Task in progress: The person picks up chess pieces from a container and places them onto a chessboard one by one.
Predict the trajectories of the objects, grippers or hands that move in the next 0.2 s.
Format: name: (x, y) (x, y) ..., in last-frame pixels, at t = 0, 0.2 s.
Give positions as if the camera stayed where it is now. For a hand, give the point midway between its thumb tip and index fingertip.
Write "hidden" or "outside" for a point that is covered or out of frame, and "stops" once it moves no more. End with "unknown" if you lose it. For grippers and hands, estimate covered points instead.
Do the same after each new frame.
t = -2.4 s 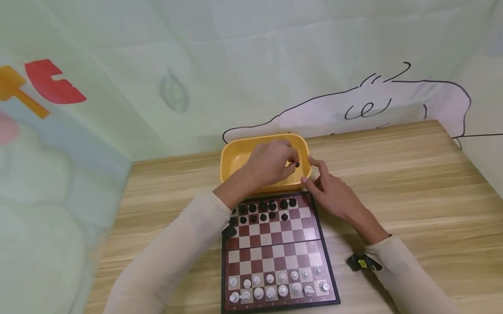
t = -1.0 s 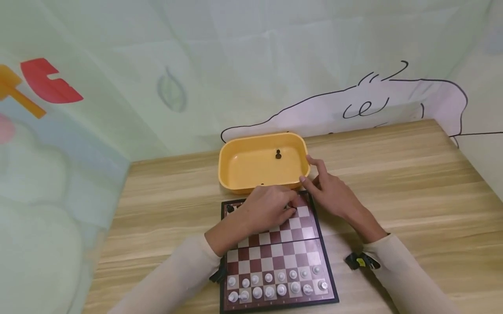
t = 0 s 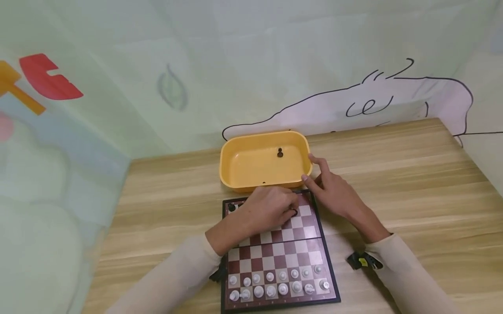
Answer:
left hand: (285, 209) (284, 199)

